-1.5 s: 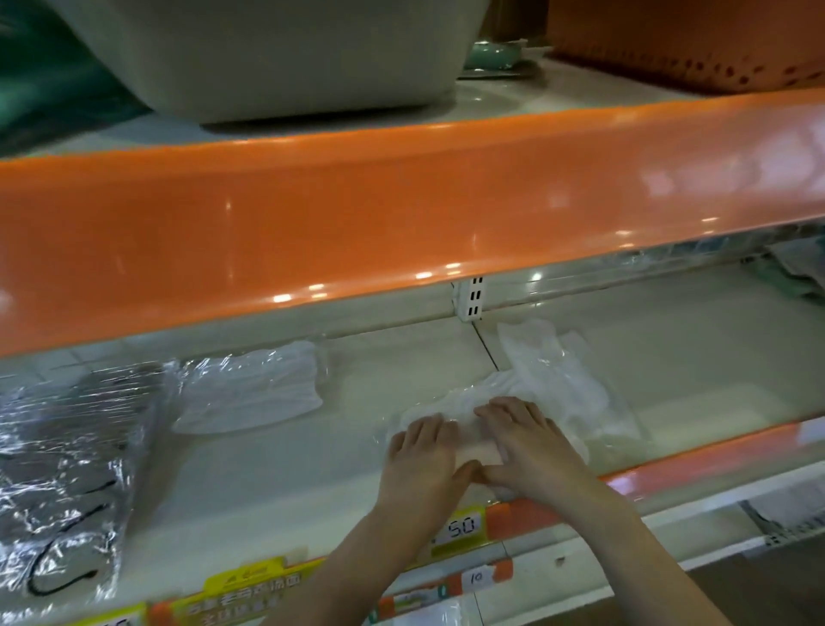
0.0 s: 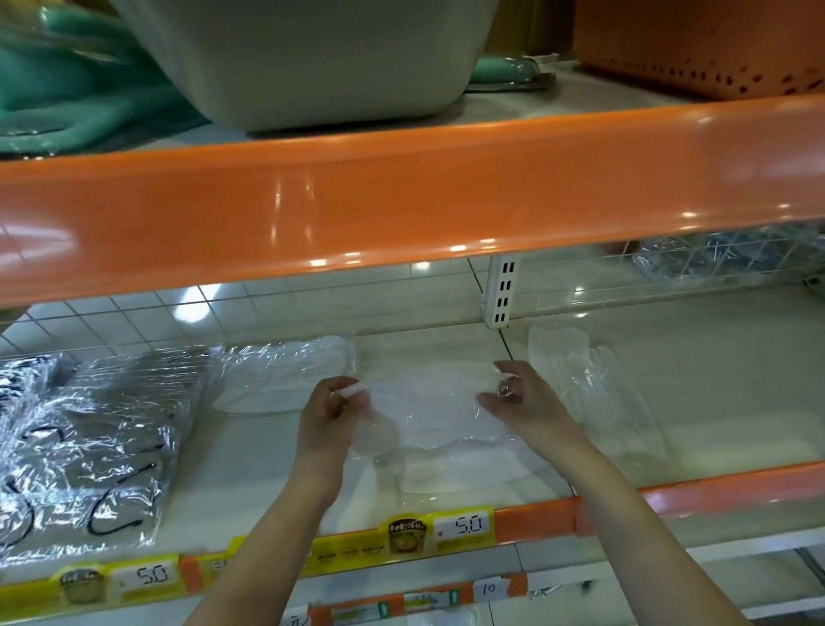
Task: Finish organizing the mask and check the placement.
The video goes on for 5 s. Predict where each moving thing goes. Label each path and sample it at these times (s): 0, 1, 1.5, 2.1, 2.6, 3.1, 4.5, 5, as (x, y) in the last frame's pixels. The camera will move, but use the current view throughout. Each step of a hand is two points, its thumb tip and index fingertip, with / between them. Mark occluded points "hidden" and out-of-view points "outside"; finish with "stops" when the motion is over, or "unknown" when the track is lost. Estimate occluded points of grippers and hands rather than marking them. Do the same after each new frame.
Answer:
white mask in clear wrapper: (425, 410) (325, 402) (299, 383) (274, 389) (264, 385) (271, 386) stops
white mask in clear wrapper: (474, 467) (474, 467) (474, 467) (474, 467) (474, 467) (474, 467) (442, 465) (385, 436)
left hand: (363, 400)/(362, 390) (306, 403)/(283, 419) (254, 389)/(265, 367) (291, 436)/(280, 401) (283, 429)/(273, 403) (343, 447)/(350, 428) (394, 445)/(399, 438) (312, 409)/(318, 398)
right hand: (477, 392)/(490, 361) (333, 355)/(372, 300) (367, 373)/(365, 370) (354, 394)/(365, 367) (307, 420)/(312, 404) (354, 442)/(352, 426) (464, 467)/(463, 450) (466, 424)/(464, 423)

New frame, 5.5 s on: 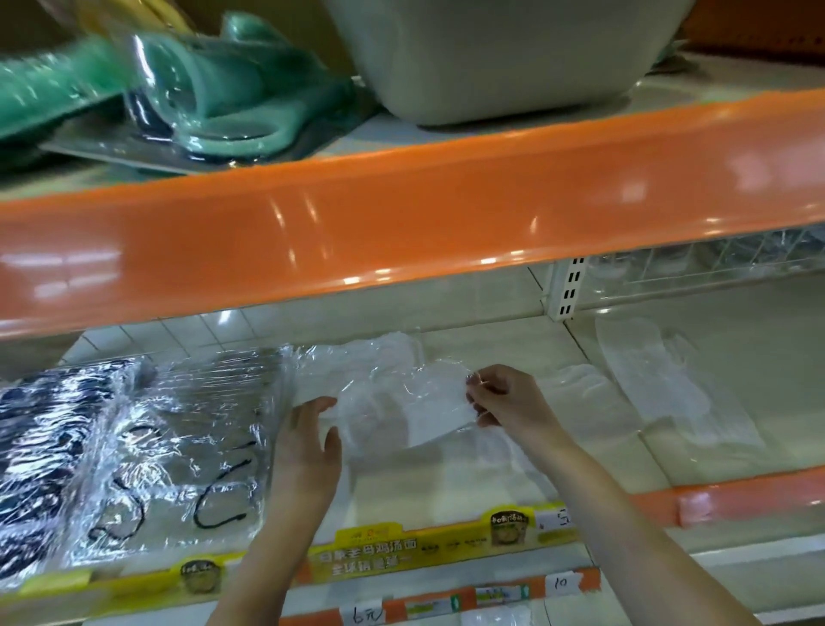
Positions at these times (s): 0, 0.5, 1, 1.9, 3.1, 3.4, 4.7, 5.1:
white mask in clear wrapper: (400, 409) (362, 397) (347, 395) (347, 389) (358, 388) (358, 388) (358, 388) hidden
white mask in clear wrapper: hidden (564, 427) (564, 427) (564, 427) (564, 427) (570, 426) (374, 416) (352, 404)
left hand: (327, 429)/(332, 402) (394, 442)/(382, 407) (382, 438)/(366, 403) (383, 424)/(367, 400) (501, 434)/(504, 408) (520, 423)/(501, 402) (294, 414)/(294, 398) (361, 425)/(365, 401)
right hand: (471, 384)/(466, 387) (441, 383)/(427, 378) (386, 417)/(385, 406) (394, 408)/(391, 388) (514, 459)/(530, 433) (532, 447)/(534, 441) (453, 404)/(451, 408) (425, 389)/(419, 390)

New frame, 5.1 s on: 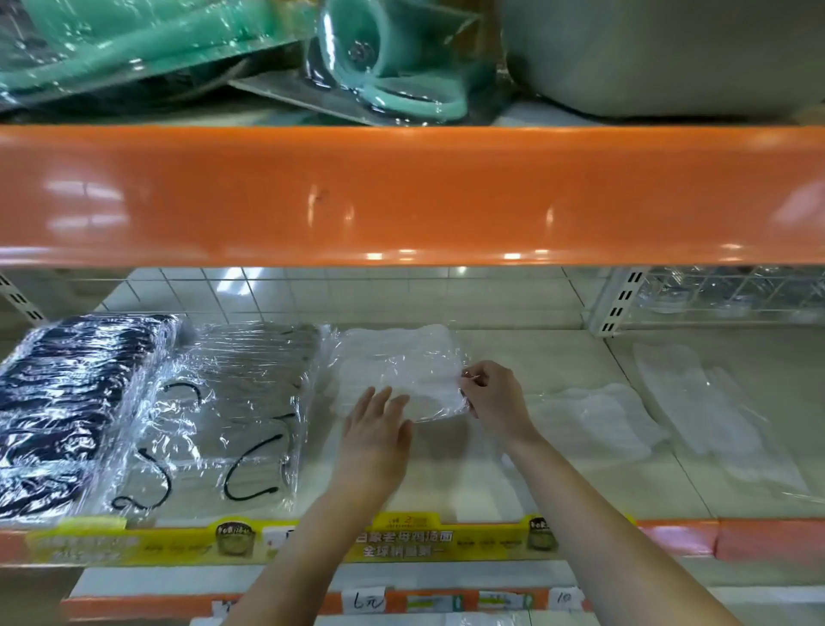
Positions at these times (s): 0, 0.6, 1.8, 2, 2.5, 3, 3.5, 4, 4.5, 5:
white mask in clear wrapper: (586, 432) (586, 432) (586, 432) (586, 432) (583, 440) (578, 443) (500, 404) (439, 396) (397, 402) (388, 398)
left hand: (402, 412)/(406, 389) (407, 426)/(392, 388) (542, 457)/(515, 439) (536, 461)/(516, 438) (515, 434)/(515, 416) (534, 452)/(540, 426) (450, 421)/(473, 402) (412, 423)/(420, 400) (436, 441)/(403, 404) (417, 430)/(391, 401)
right hand: (467, 385)/(461, 385) (422, 406)/(419, 384) (566, 437)/(565, 409) (564, 455)/(561, 418) (590, 456)/(586, 460) (594, 450)/(568, 450) (562, 408)/(563, 399) (502, 393)/(502, 395) (469, 399)/(466, 375) (434, 436)/(435, 440)

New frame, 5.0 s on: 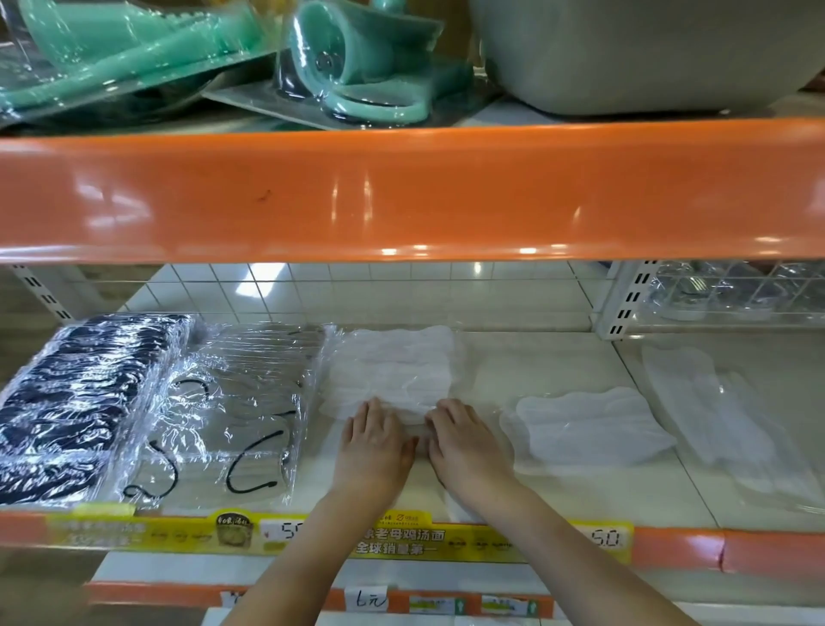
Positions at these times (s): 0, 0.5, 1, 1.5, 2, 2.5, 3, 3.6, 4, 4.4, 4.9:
white mask in clear wrapper: (586, 426) (586, 426) (586, 426) (586, 426) (593, 423) (582, 408) (471, 414) (403, 415) (396, 414) (397, 408) (396, 405)
left hand: (414, 430)/(390, 401) (466, 445)/(461, 439) (536, 473)/(534, 444) (541, 440)/(521, 432) (554, 424)/(554, 424) (544, 404)/(527, 393) (381, 413)/(369, 380) (398, 429)/(391, 397) (392, 425)/(377, 386) (393, 418)/(381, 386) (381, 420)/(384, 385)
right hand: (430, 436)/(433, 441) (473, 444)/(466, 421) (602, 436)/(609, 423) (600, 443)/(612, 431) (604, 436)/(617, 432) (621, 404)/(623, 399) (526, 412)/(526, 405) (470, 412)/(465, 406) (440, 426)/(436, 401) (430, 425)/(428, 404) (430, 419)/(427, 400)

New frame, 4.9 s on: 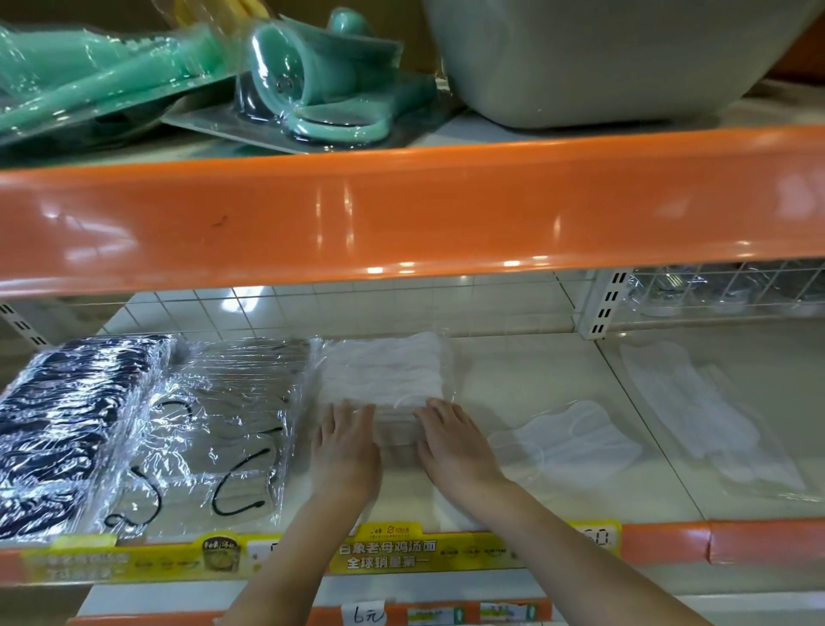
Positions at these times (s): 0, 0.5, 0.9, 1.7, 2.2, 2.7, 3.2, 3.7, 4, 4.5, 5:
white mask in clear wrapper: (563, 447) (563, 447) (563, 447) (565, 433) (577, 431) (544, 422) (416, 438) (379, 436) (371, 437) (359, 443) (359, 443)
left hand: (368, 432)/(370, 396) (467, 481)/(479, 473) (513, 493)/(511, 473) (547, 476)/(528, 435) (526, 441)/(520, 452) (475, 420)/(482, 407) (418, 489)/(408, 451) (403, 463)/(390, 429) (387, 476)/(381, 464) (290, 447)/(307, 430) (174, 421)/(170, 423)
right hand: (418, 428)/(414, 408) (513, 445)/(503, 425) (577, 459)/(592, 421) (587, 470)/(600, 448) (622, 433)/(616, 415) (593, 424)/(587, 421) (475, 439)/(474, 433) (439, 443)/(443, 402) (417, 476)/(413, 446) (371, 466)/(372, 449) (247, 459)/(270, 403)

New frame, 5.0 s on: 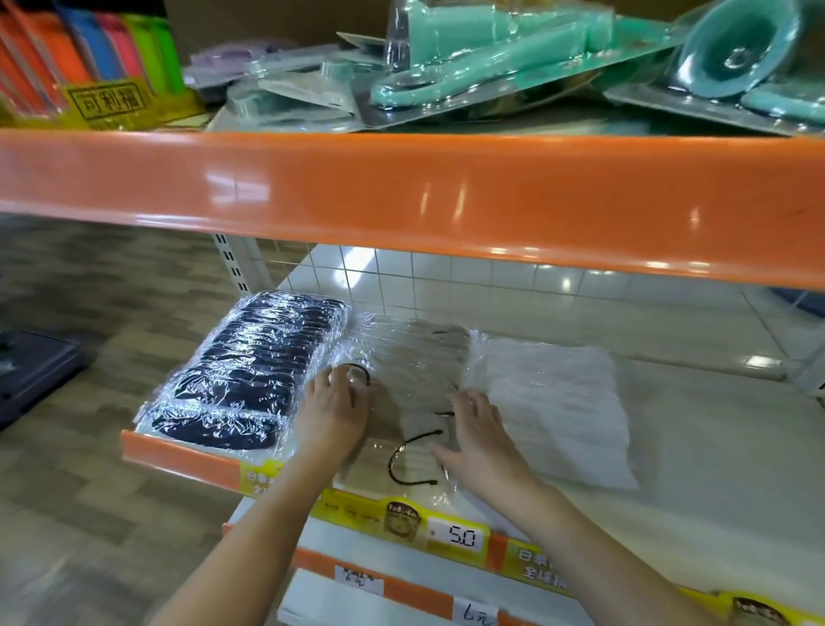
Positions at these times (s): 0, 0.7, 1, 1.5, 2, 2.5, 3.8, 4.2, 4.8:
left hand: (362, 383)/(349, 383) (359, 368)/(350, 364) (377, 361)/(358, 361) (371, 363)/(368, 350) (395, 350)/(376, 349) (403, 348)/(387, 335) (405, 439)/(397, 416) (475, 441)/(481, 435) (706, 492)/(700, 487)
right hand: (427, 436)/(446, 387) (456, 391)/(457, 367) (462, 380)/(463, 368) (470, 373)/(469, 355) (458, 367)/(459, 361) (466, 365)/(455, 361) (421, 452)/(437, 396) (498, 469)/(504, 446) (724, 507)/(716, 492)

